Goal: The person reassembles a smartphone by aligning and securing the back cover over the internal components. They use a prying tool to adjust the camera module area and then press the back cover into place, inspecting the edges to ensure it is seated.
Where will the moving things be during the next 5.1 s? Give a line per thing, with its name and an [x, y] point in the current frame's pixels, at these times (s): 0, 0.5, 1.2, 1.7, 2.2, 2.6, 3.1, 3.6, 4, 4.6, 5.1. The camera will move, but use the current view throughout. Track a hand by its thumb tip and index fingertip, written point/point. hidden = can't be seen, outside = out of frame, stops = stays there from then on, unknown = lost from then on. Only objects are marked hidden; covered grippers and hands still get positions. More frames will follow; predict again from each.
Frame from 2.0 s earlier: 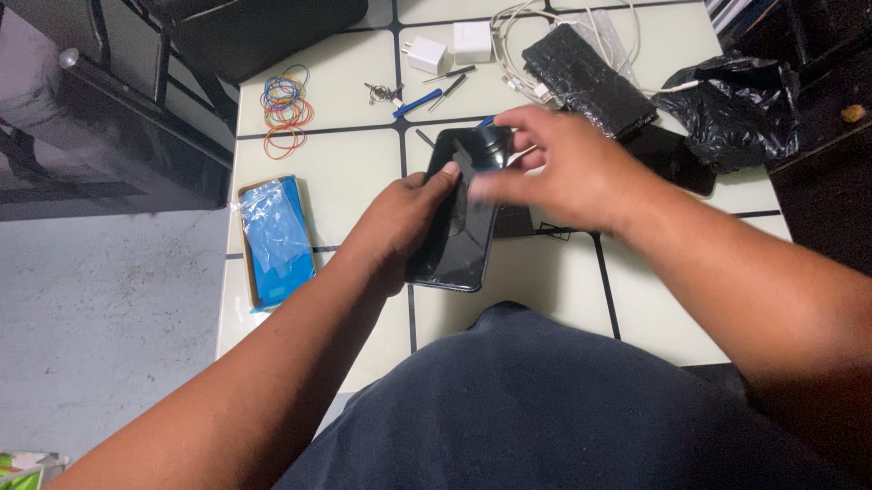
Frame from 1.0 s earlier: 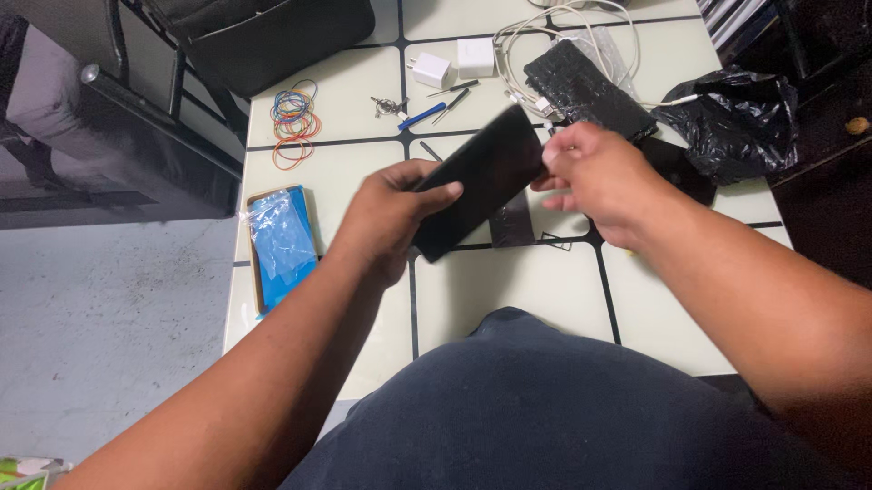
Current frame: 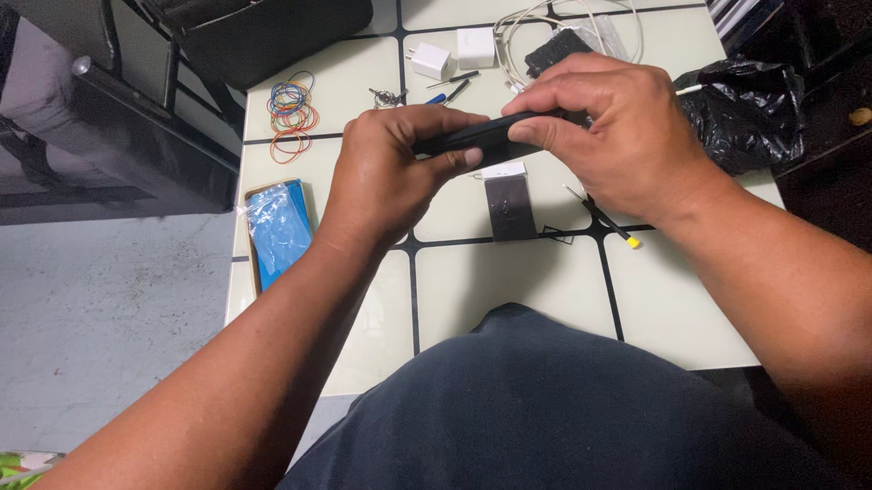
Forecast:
black smartphone: [490, 137] [488, 173] [487, 161] [485, 174] [490, 183] [487, 207] [493, 228] [406, 208] [413, 248] [414, 239] [406, 236]
black phone back cover: hidden hidden hidden hidden hidden hidden [493, 225] [406, 208] [413, 248] [414, 239] [406, 236]
left hand: [477, 157]/[483, 124] [466, 157]/[454, 142] [466, 162]/[456, 146] [467, 162]/[454, 155] [427, 155]/[432, 160] [421, 170]/[428, 175] [460, 253]/[483, 207] [405, 199]/[405, 194] [417, 233]/[412, 233] [421, 228]/[416, 228] [405, 223]/[398, 208]
right hand: [515, 131]/[512, 110] [513, 145]/[519, 135] [498, 165]/[501, 137] [499, 161]/[507, 146] [522, 132]/[521, 130] [526, 146]/[516, 162] [526, 178]/[509, 203] [531, 199]/[528, 212] [539, 227]/[530, 186] [536, 236]/[538, 198] [528, 238]/[538, 200]

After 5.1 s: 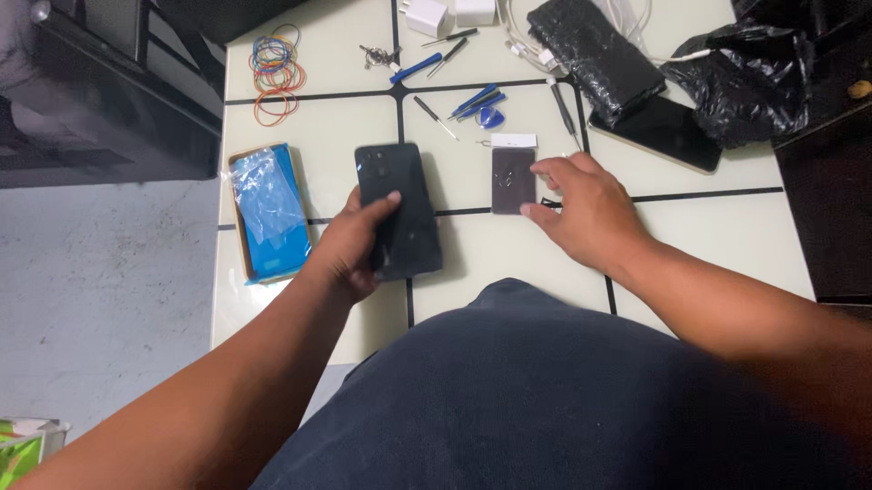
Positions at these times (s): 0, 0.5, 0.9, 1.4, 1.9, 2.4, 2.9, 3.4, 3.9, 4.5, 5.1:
black smartphone: [398, 211] [430, 125] [413, 103] [401, 75] [404, 81] [390, 150] [397, 146] [405, 130] [412, 129] [397, 106] [382, 101]
black phone back cover: [398, 211] [430, 125] [413, 103] [401, 75] [404, 81] [390, 150] [397, 146] [405, 130] [412, 129] [397, 106] [382, 101]
gray prying tool with white cap: [563, 109] [563, 109] [563, 109] [563, 109] [563, 109] [563, 109] [563, 109] [563, 109] [576, 105] [560, 83] [551, 80]
left hand: [396, 197]/[389, 182] [382, 89]/[456, 104] [345, 91]/[437, 70] [315, 57]/[423, 30] [317, 59]/[427, 31] [334, 118]/[409, 125] [339, 112]/[416, 118] [338, 108]/[422, 99] [348, 104]/[429, 96] [320, 97]/[415, 67] [305, 90]/[402, 57]
right hand: [525, 211]/[535, 170] [457, 193]/[457, 181] [495, 134]/[492, 118] [487, 148]/[486, 141] [490, 142]/[483, 142] [588, 159]/[585, 157] [596, 151]/[598, 144] [577, 179]/[599, 170] [580, 142]/[595, 117] [507, 109]/[498, 118] [493, 117]/[483, 112]

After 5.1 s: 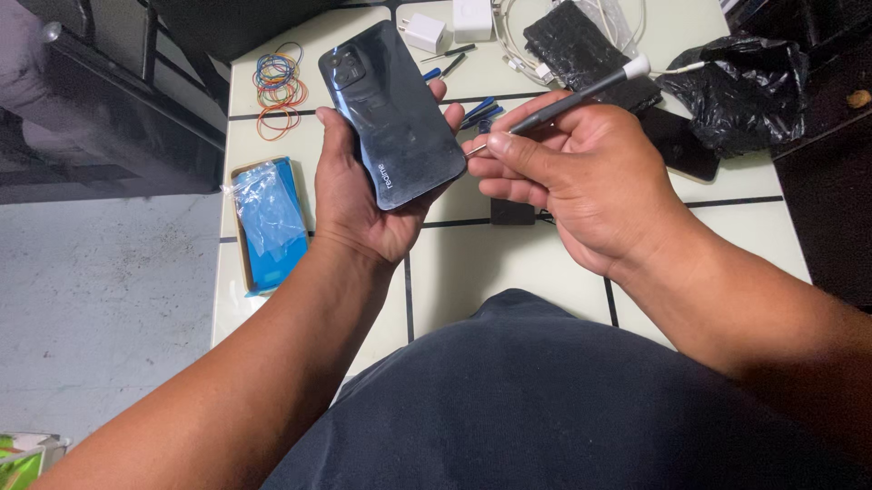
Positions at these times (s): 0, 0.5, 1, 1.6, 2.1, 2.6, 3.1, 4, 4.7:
black smartphone: [392, 116] [391, 108] [391, 105] [392, 110] [390, 112] [388, 109] [391, 120] [391, 124] [405, 149]
black phone back cover: [392, 116] [391, 108] [391, 105] [392, 110] [390, 112] [388, 109] [391, 120] [393, 121] [429, 132]
gray prying tool with white cap: [561, 105] [566, 104] [569, 106] [565, 124] [568, 119] [570, 114] [569, 117] [557, 149] [531, 108]
left hand: [317, 104]/[413, 74] [315, 98]/[412, 69] [312, 97]/[411, 67] [308, 95]/[412, 78] [300, 96]/[411, 80] [298, 94]/[408, 76] [305, 98]/[415, 90] [331, 92]/[426, 105] [349, 119]/[434, 117]
right hand: [502, 135]/[492, 129] [504, 134]/[493, 129] [497, 136]/[489, 142] [508, 132]/[492, 148] [504, 135]/[493, 142] [502, 136]/[492, 144] [493, 148]/[494, 151] [504, 155]/[492, 165] [499, 161]/[516, 164]

